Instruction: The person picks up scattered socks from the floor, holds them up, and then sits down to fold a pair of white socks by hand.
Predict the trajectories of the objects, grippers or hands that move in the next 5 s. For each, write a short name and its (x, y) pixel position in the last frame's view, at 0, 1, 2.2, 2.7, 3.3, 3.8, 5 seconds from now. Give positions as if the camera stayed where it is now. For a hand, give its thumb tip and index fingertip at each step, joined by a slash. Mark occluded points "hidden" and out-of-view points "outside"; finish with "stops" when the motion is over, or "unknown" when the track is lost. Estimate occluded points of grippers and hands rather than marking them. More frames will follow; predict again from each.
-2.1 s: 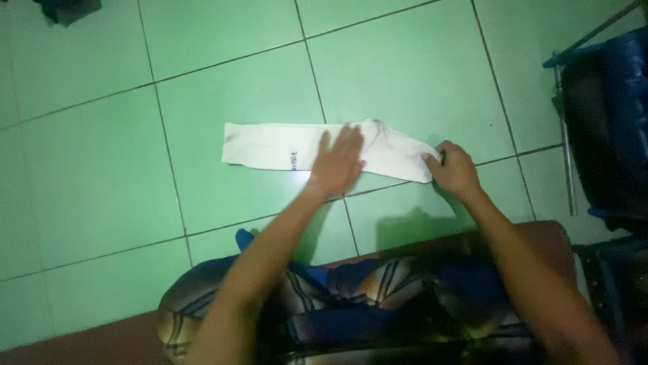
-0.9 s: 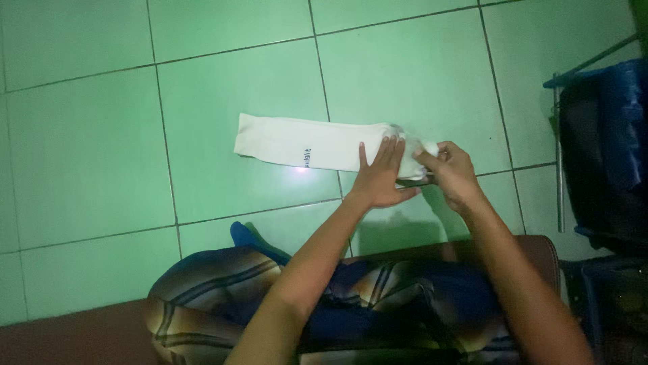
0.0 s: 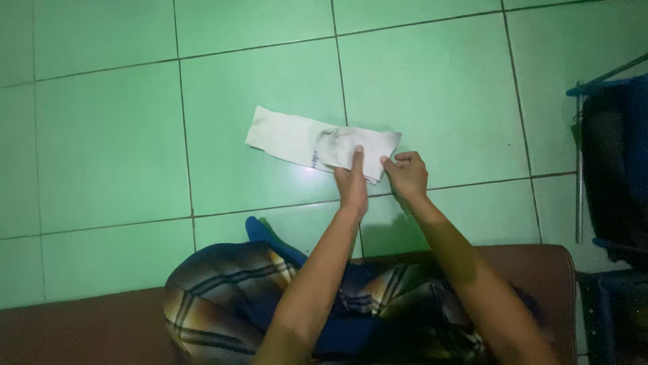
pair of white socks: (326, 144) (329, 142) (337, 152) (352, 156) (372, 159) (387, 151) (396, 156)
left hand: (357, 147)/(356, 143) (331, 145)/(326, 145) (294, 142)/(258, 131) (296, 140)/(285, 134) (330, 134)/(313, 121) (358, 138)/(346, 128) (379, 162)/(357, 150)
right hand: (383, 159)/(398, 160) (370, 166)/(380, 139) (380, 173)/(378, 144) (333, 178)/(330, 158) (333, 193)/(348, 148) (403, 155)/(402, 149) (420, 149)/(431, 157)

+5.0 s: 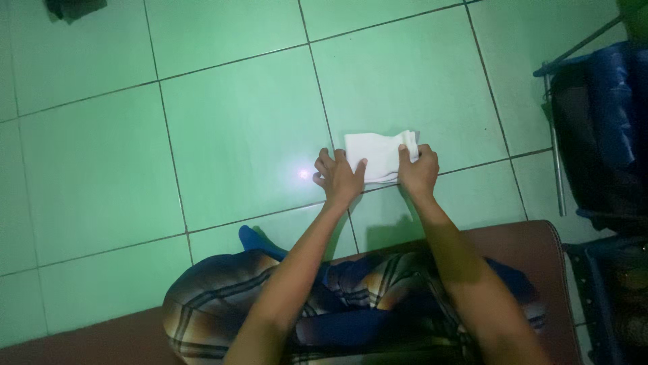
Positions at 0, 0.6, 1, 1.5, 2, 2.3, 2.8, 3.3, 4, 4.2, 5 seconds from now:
pair of white socks: (381, 157) (387, 159) (382, 157) (380, 139) (391, 143) (414, 163) (333, 238) (235, 89) (227, 44) (221, 46) (233, 75)
left hand: (365, 164)/(342, 155) (370, 157)/(352, 154) (371, 156)/(367, 144) (364, 144)/(366, 128) (360, 149)/(366, 134) (371, 163)/(379, 145) (268, 234)/(287, 203) (76, 149)/(93, 137) (182, 249)/(155, 247) (186, 257)/(158, 258) (137, 98)/(215, 71)
right hand: (402, 148)/(414, 154) (413, 148)/(423, 148) (414, 142)/(421, 144) (408, 145)/(382, 138) (434, 121)/(415, 109) (487, 142)/(457, 117) (392, 205)/(378, 163) (218, 11)/outside (213, 1)/(231, 10) (211, 22)/(235, 13) outside/(231, 16)

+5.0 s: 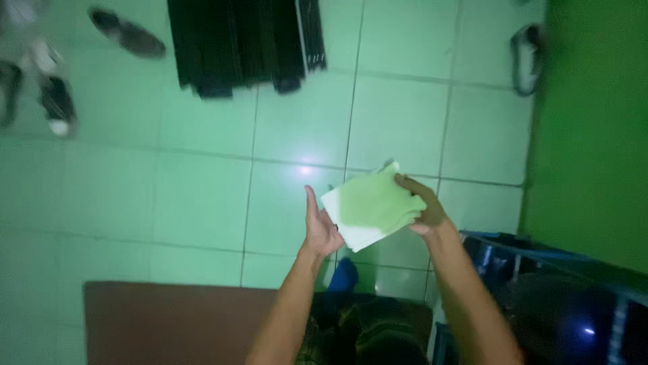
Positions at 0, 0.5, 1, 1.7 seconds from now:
pair of white socks: (373, 207) (454, 300) outside outside
left hand: (315, 191)/(357, 190) (428, 313)/(431, 279) outside outside
right hand: (400, 176)/(382, 176) (498, 307)/(460, 261) outside/(495, 361) outside

